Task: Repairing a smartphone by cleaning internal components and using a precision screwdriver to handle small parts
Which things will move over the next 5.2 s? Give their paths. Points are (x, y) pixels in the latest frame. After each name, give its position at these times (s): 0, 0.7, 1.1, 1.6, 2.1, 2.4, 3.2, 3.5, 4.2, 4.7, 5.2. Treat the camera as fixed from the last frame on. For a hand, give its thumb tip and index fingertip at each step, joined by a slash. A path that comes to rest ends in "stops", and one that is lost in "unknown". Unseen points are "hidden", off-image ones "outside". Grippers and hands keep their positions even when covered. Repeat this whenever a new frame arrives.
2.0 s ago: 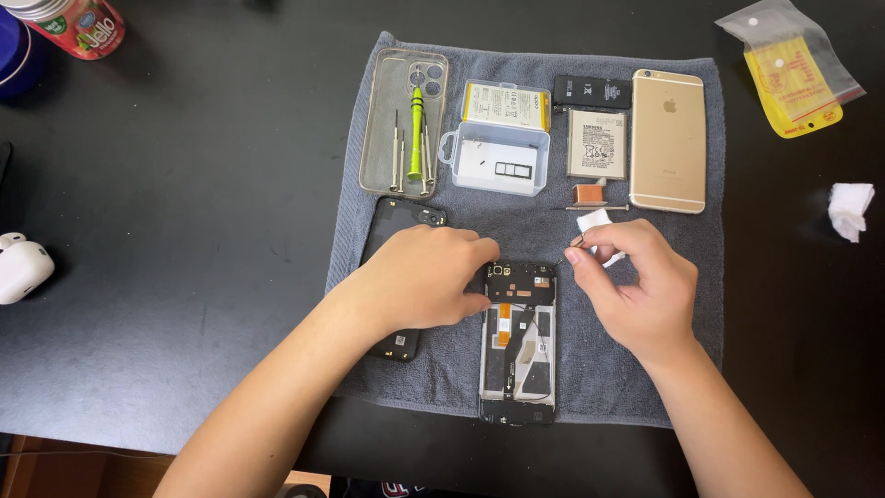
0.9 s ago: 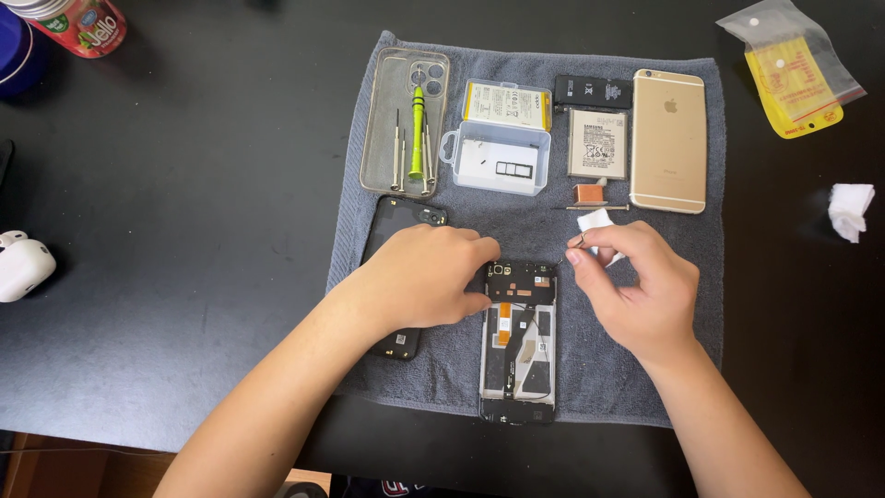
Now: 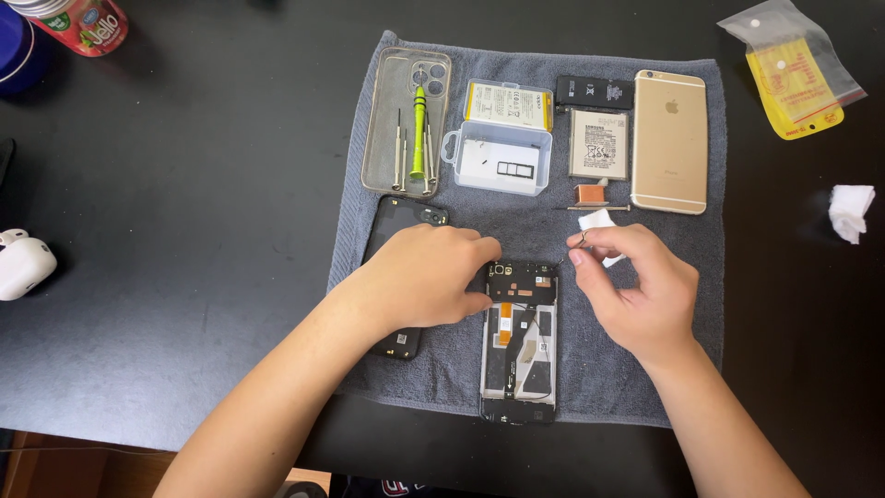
small silver precision screwdriver: (575, 246) (588, 256) (596, 259) (614, 258) (612, 258) (612, 256) (597, 263) (597, 273) (604, 274) (609, 274) (613, 275)
left hand: (483, 301)/(484, 266) (487, 271)/(481, 258) (462, 141)/(464, 145) (455, 140)/(462, 148) (461, 143)/(466, 147) (465, 140)/(472, 147) (500, 256)/(497, 257) (523, 289)/(529, 287) (541, 299)/(542, 290) (547, 302)/(545, 291) (546, 303)/(550, 288)
right hand: (573, 248)/(580, 239) (591, 251)/(607, 243) (603, 251)/(617, 245) (622, 252)/(633, 242) (618, 251)/(631, 243) (620, 252)/(634, 244) (604, 258)/(619, 248) (605, 270)/(623, 258) (620, 269)/(654, 264) (626, 266)/(661, 267) (630, 268)/(667, 267)

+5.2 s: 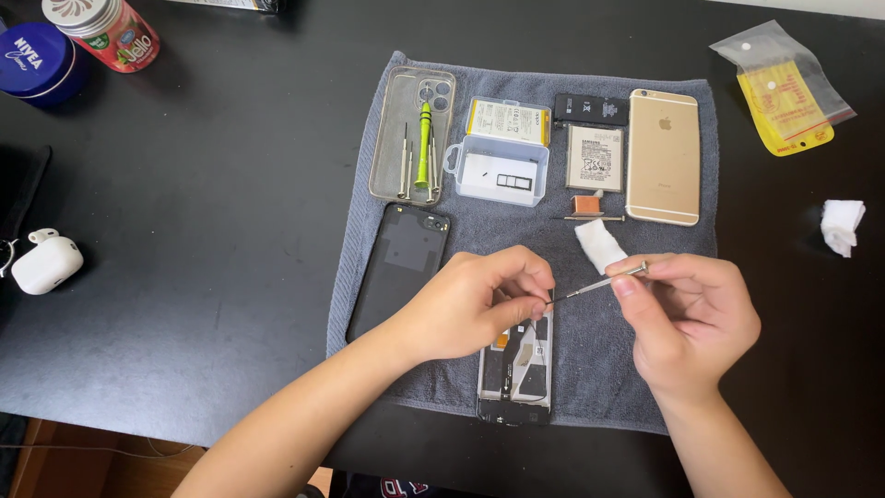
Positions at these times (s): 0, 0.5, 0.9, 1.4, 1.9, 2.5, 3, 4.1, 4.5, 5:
small silver precision screwdriver: (606, 282) (571, 287) (571, 281) (566, 281) (567, 283) (563, 287) stops
left hand: (542, 308)/(545, 293) (538, 307)/(552, 297) (544, 305)/(549, 304) (544, 304)/(548, 300) (543, 303)/(555, 288) (541, 303)/(553, 289) (482, 269)/(487, 258) (463, 278)/(475, 267) stops
right hand: (622, 275)/(657, 274) (578, 285)/(592, 277) (579, 277)/(584, 272) (575, 276)/(577, 271) (575, 275)/(579, 272) (575, 278)/(575, 275) (569, 288)/(569, 282) stops

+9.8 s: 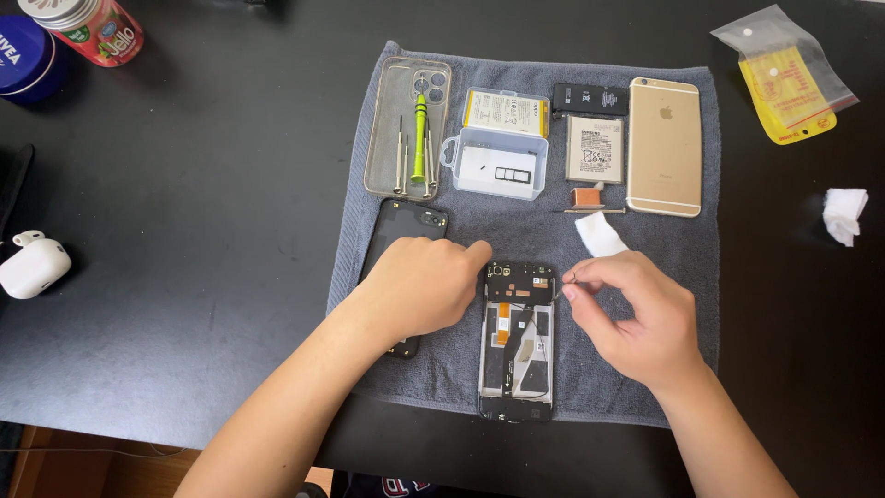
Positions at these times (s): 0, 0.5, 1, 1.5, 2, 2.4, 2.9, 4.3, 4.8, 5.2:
small silver precision screwdriver: (563, 289) (564, 287) (563, 289) (593, 285) (605, 291) (604, 293) (602, 291) (591, 289) (571, 284) (577, 275)
left hand: (462, 274)/(475, 261) (462, 275)/(475, 260) (463, 274)/(475, 259) (459, 194)/(455, 186) (458, 162)/(457, 158) (450, 175)/(452, 165) (451, 167)/(462, 158) (472, 243)/(472, 241) (476, 269)/(487, 263) (509, 294)/(520, 273)
right hand: (567, 280)/(571, 277) (566, 281)/(571, 277) (567, 281)/(571, 278) (599, 281)/(616, 273) (614, 282)/(623, 279) (612, 283)/(618, 281) (610, 283)/(613, 282) (598, 281)/(599, 279) (581, 278)/(589, 273) (594, 275)/(619, 271)

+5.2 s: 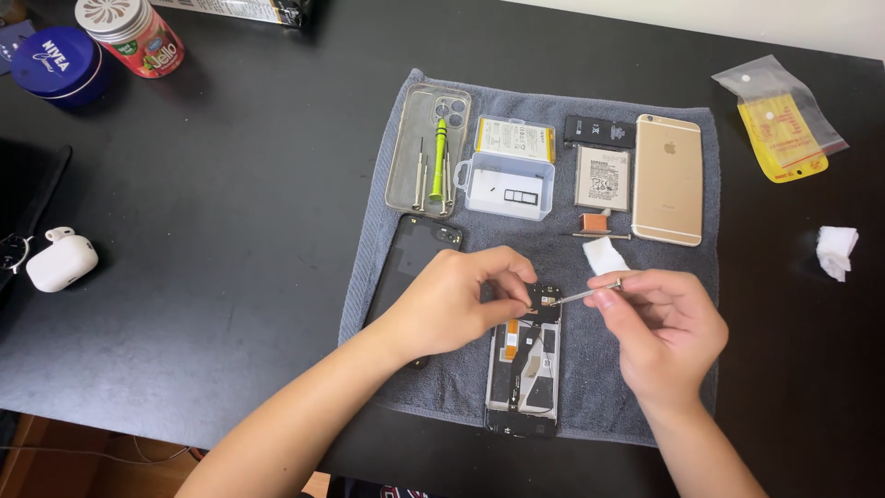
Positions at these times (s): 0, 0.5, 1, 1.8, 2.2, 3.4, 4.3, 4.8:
small silver precision screwdriver: (586, 293) (590, 295) (588, 296) (564, 296) (530, 292) (522, 294) (539, 289) (562, 282)
left hand: (521, 308)/(533, 289) (526, 313)/(532, 290) (524, 315)/(532, 290) (510, 319)/(530, 293) (504, 316)/(519, 296) (503, 315)/(514, 302) (493, 317)/(499, 314) (501, 313)/(501, 322)
right hand: (602, 294)/(626, 291) (608, 294)/(636, 292) (609, 293)/(635, 292) (578, 296)/(602, 284) (541, 283)/(548, 272) (531, 289)/(534, 284) (551, 286)/(561, 276) (577, 280)/(591, 267)

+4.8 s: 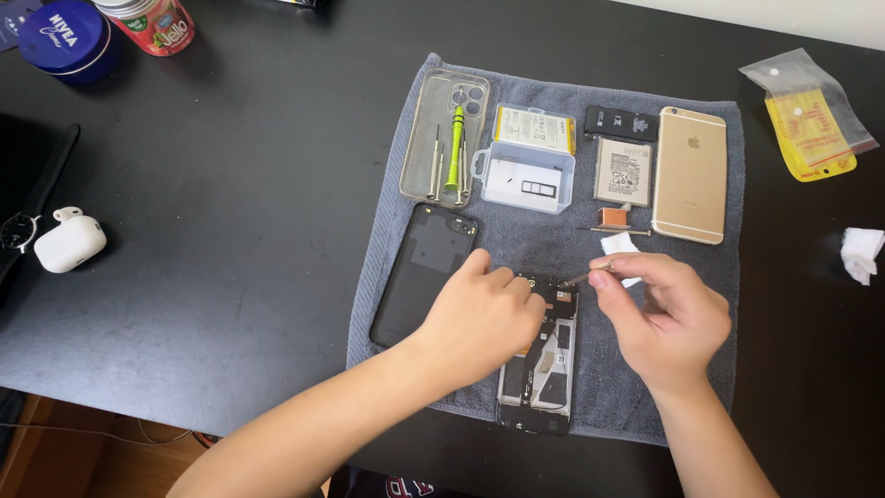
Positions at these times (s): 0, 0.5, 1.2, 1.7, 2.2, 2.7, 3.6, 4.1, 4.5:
small silver precision screwdriver: (584, 277) (591, 276) (603, 281) (608, 280) (604, 283) (554, 286) (541, 290) (526, 287) (529, 288)
left hand: (517, 307)/(516, 316) (501, 282)/(496, 294) (536, 296)/(538, 284) (538, 297)/(538, 283) (534, 303)/(539, 285) (518, 308)/(532, 299) (499, 286)/(518, 277) (482, 285)/(494, 276) (482, 285)/(492, 278)
right hand: (598, 276)/(615, 262) (603, 273)/(626, 268) (620, 274)/(649, 273) (626, 273)/(656, 271) (619, 281)/(648, 278) (567, 283)/(577, 274) (550, 285)/(556, 278) (533, 288)/(534, 282) (533, 286)/(537, 284)

